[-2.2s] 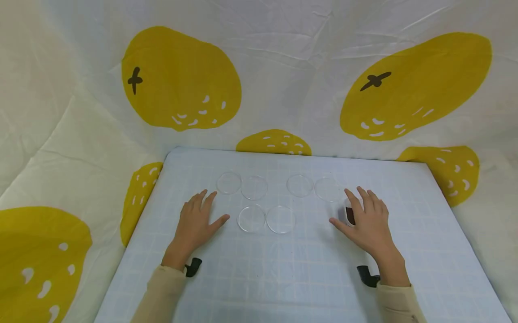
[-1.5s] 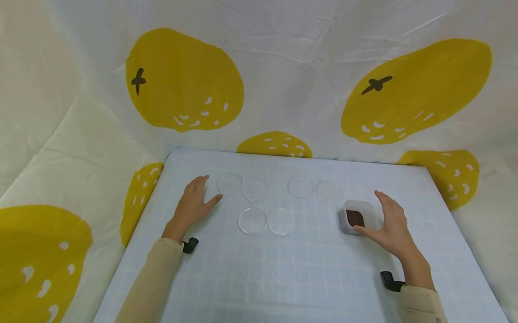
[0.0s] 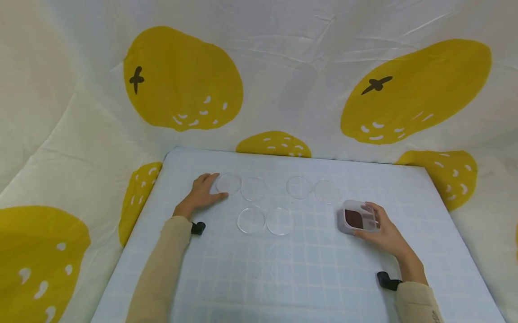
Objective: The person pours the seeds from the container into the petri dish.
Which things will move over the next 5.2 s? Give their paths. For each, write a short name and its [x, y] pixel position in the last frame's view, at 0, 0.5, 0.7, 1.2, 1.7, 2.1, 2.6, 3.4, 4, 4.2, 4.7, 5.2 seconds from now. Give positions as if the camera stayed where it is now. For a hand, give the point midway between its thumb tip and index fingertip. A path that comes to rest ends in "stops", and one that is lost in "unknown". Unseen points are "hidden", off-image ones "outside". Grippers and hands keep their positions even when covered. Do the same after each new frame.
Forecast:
clear plastic seed container: [359, 217] [351, 211] [346, 207] [334, 198] [314, 184] [294, 175] [273, 169] [253, 165] [243, 165] [242, 165] [239, 165] [236, 166]
right hand: [363, 218] [357, 212] [353, 208] [340, 199] [319, 185] [296, 175] [275, 169] [255, 163] [246, 164] [244, 163] [241, 162] [237, 162]

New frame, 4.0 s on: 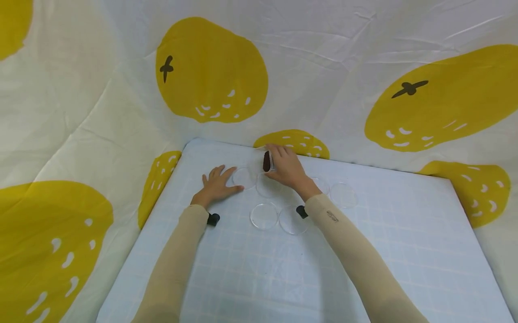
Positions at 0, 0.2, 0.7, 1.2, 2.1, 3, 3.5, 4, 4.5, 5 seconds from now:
clear plastic seed container: [263, 161] [261, 161] [258, 161] [256, 162] stops
right hand: [265, 160] [263, 159] [260, 158] [256, 158] [252, 158] [250, 158] stops

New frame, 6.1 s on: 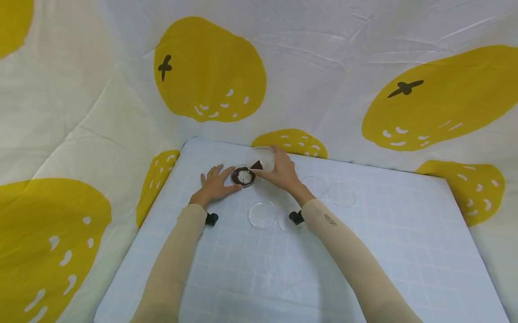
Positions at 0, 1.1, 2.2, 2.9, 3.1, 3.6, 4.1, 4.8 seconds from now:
clear plastic seed container: [262, 161] [293, 166] [342, 177] [377, 186] [383, 191] [389, 199] stops
right hand: [262, 158] [296, 166] [351, 176] [387, 187] [393, 192] [400, 201] [399, 203] [406, 202]

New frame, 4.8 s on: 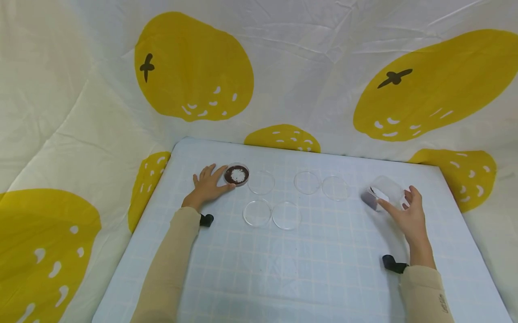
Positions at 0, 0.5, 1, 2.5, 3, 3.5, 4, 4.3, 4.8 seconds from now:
right hand: [400, 194] [386, 185] [350, 181] [274, 166] [267, 181] [265, 182] [264, 183] [264, 183] [263, 178]

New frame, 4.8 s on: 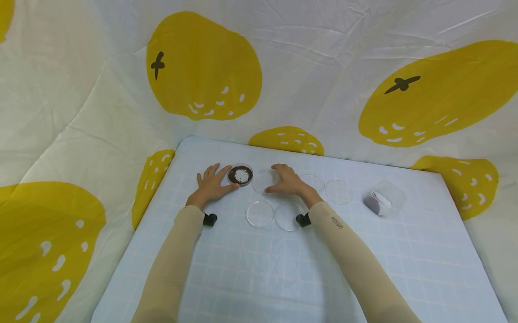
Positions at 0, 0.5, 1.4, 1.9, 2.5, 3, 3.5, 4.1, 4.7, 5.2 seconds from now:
clear petri dish lid: [265, 180] [265, 175] [252, 170] [247, 170] [242, 170] [239, 171] stops
right hand: [267, 179] [263, 173] [250, 167] [245, 166] [240, 167] [235, 168] [234, 169] [233, 170] [234, 170] [247, 168]

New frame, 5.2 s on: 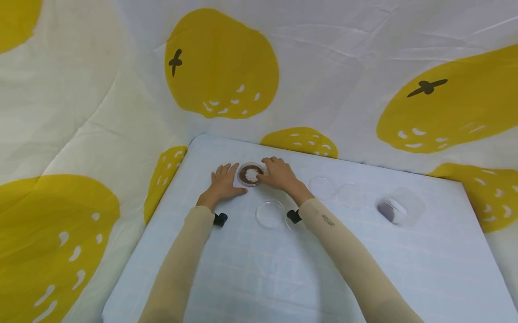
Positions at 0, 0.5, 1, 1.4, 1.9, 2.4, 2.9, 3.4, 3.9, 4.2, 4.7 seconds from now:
left hand: [240, 177] [251, 183] [264, 202] [267, 214] [274, 213] [290, 202] [304, 184] [312, 176] [320, 179] [324, 182] [323, 185]
right hand: [259, 168] [274, 177] [293, 195] [311, 207] [330, 212] [370, 210] [404, 208] [422, 207] [421, 209] [418, 207] [415, 206]

